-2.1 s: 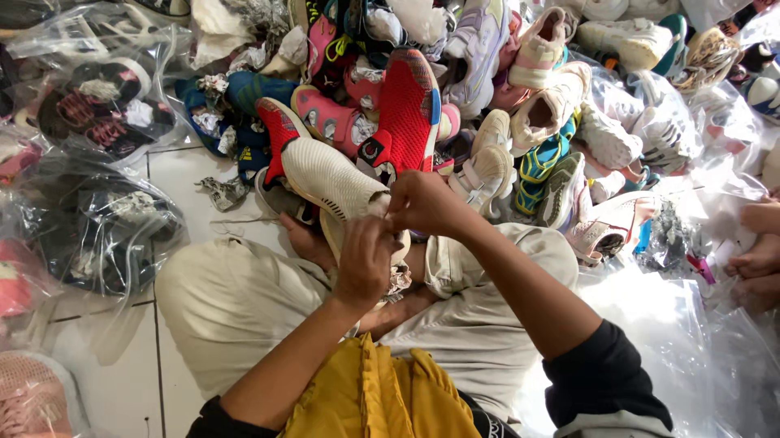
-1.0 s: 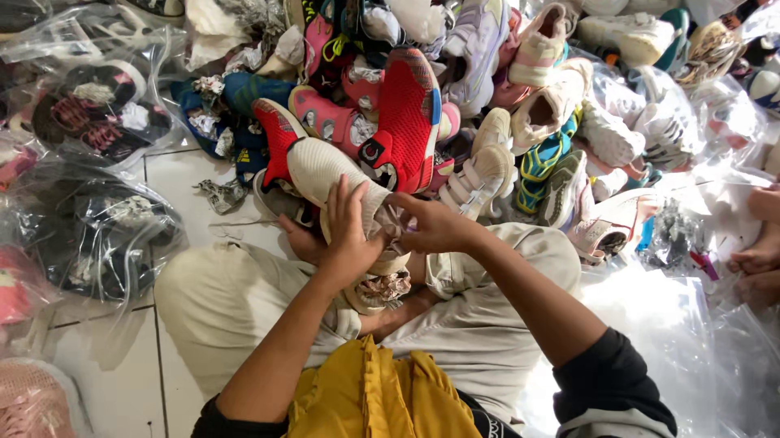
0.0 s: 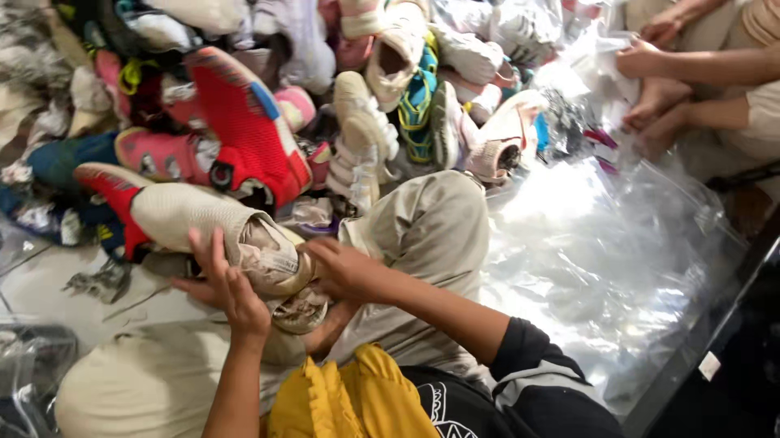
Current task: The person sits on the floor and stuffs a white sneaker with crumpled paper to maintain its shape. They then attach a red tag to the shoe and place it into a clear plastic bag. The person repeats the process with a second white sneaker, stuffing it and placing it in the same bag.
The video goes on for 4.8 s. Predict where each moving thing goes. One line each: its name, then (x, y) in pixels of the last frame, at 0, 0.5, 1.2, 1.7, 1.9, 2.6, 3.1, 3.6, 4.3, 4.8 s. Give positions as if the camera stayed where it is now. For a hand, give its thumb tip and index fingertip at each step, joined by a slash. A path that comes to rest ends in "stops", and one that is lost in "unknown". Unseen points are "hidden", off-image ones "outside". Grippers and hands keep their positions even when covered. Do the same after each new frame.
bag of black tag fasteners: (561, 122) (561, 122) (561, 122) (559, 131) (564, 137) (523, 199) (514, 211) stops
left hand: (231, 265)/(218, 232) (263, 288)/(209, 269) (262, 285)/(215, 265) (258, 290)/(209, 271) (257, 292)/(203, 273) (260, 296)/(213, 278) (268, 300)/(224, 280) (252, 297)/(203, 270) (253, 294)/(210, 268) (223, 304)/(183, 278)
right hand: (318, 290)/(302, 249) (525, 206)/(546, 190) (534, 169)/(537, 176) (537, 171)/(544, 170) (554, 182)/(557, 184) (487, 240)/(479, 233) (534, 190)/(550, 188) (544, 185)/(548, 177) (540, 176)/(539, 174) (526, 169)/(519, 171)

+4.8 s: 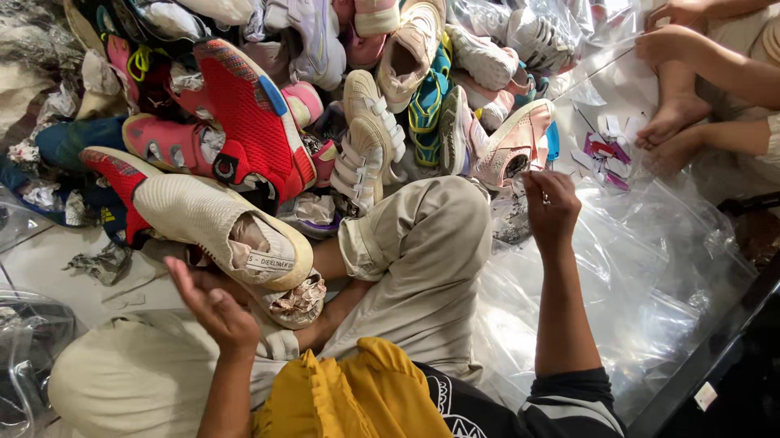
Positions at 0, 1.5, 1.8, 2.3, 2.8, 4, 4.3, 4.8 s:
bag of black tag fasteners: (509, 217) (514, 205) (588, 167) (603, 122) (580, 133) stops
red tag: hidden hidden hidden hidden hidden (481, 159) (322, 252) (297, 296)
left hand: (212, 293)/(175, 264) (387, 264)/(378, 251) (371, 258)/(374, 250) (376, 261)/(376, 253) (385, 272)/(385, 264) (351, 279)/(357, 266) (308, 305)/(325, 289) (291, 312)/(297, 311)
right hand: (529, 175)/(522, 176) (518, 206)/(531, 211) (621, 154)/(625, 161) (613, 149)/(604, 143) (564, 176)/(575, 163) (488, 153)/(493, 146) (336, 266)/(336, 266) (289, 303)/(298, 298)

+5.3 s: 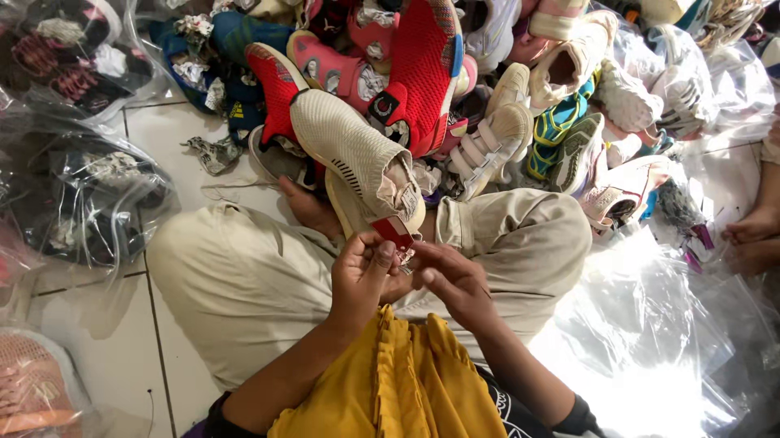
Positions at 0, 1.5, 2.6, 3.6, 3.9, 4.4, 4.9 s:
white knit sneaker with black stripes: (356, 152) (356, 152) (356, 152) (356, 152) (356, 152) (360, 151) (376, 149)
red tag: (392, 232) (386, 252) (397, 242) (400, 245) (398, 247) (363, 236) (385, 254)
thin black tag string: (408, 247) (426, 196) (412, 192) (410, 190) (407, 197) (425, 192) hidden
left hand: (387, 244)/(390, 244) (376, 219)/(393, 210) (403, 197)/(407, 193) (403, 199)/(409, 193) (399, 207)/(398, 204) (357, 202)/(360, 206) (379, 212)/(387, 218)
right hand: (425, 268)/(413, 247) (441, 191)/(436, 187) (424, 189)/(420, 187) (428, 186)/(419, 178) (415, 196)/(409, 179) (432, 205)/(429, 200) (444, 230)/(447, 201)

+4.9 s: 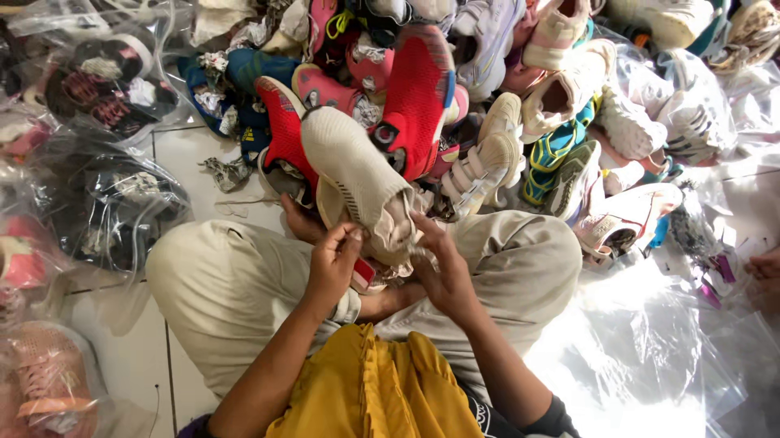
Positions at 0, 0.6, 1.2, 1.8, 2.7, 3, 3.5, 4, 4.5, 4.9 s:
white knit sneaker with black stripes: (360, 174) (383, 176) (441, 135) (467, 153) (467, 169) (466, 170) (470, 165) stops
red tag: (362, 273) (379, 291) (396, 284) (383, 244) (392, 265) (390, 273) (411, 278) (435, 274) (455, 261) (456, 259)
thin black tag string: hidden hidden hidden hidden hidden hidden (474, 264) (486, 252) (473, 239) (470, 236)
left hand: (358, 232)/(367, 238) (386, 244)/(393, 249) (415, 244)/(418, 250) (385, 203)/(392, 213) (400, 235)/(403, 238) (406, 246)/(402, 247) (429, 252)/(427, 252) (450, 245)/(455, 241) (472, 230)/(476, 234) (468, 229)/(475, 228)
right hand: (415, 253)/(416, 226) (412, 263)/(411, 242) (450, 261)/(460, 250) (456, 230)/(458, 221) (479, 266)/(479, 257) (475, 262)/(489, 251) (510, 262)/(512, 260) (511, 262)/(516, 258) (474, 246)/(475, 239) (477, 244)/(475, 238)

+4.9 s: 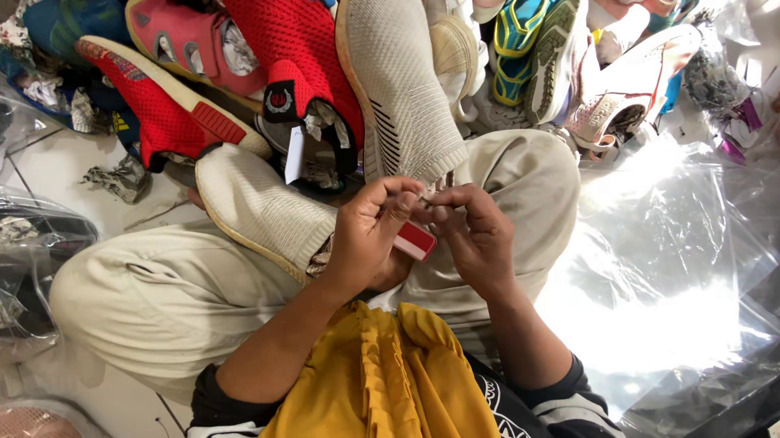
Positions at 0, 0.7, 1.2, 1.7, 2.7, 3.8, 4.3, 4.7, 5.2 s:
red tag: (413, 240) (402, 242) (408, 226) (407, 246) (409, 231) stops
thin black tag string: (425, 201) (416, 221) (426, 220) (418, 216) (410, 217) stops
left hand: (418, 196)/(429, 188) (373, 193)/(405, 182) (399, 215)/(401, 198) (401, 219)/(411, 207) (401, 221)/(401, 214) (400, 219)/(397, 219) (398, 220)/(393, 218) (399, 221)/(396, 218) (402, 228)/(403, 218)
right hand: (437, 207)/(433, 199) (416, 236)/(413, 234) (438, 217)/(435, 214) (429, 217)/(427, 214) (416, 216)/(422, 222) (409, 213)/(409, 222) (409, 213)/(409, 222) (408, 214)/(409, 222) (411, 215)/(415, 214)

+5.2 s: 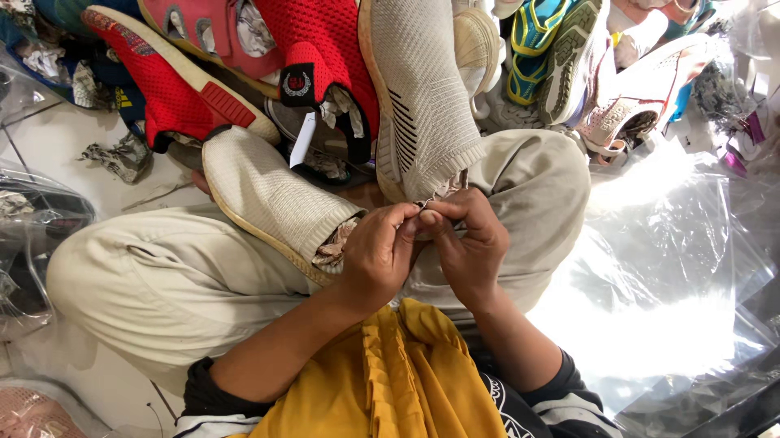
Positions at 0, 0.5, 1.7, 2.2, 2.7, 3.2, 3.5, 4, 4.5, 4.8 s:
right hand: (426, 208)/(430, 207) (425, 212)/(430, 205) (455, 207)/(456, 195) (432, 210)/(433, 200) (431, 217)/(433, 209) (422, 220)/(427, 211) (430, 211)/(427, 213) (441, 207)/(434, 200) (435, 206)/(431, 207) (434, 204)/(431, 208)

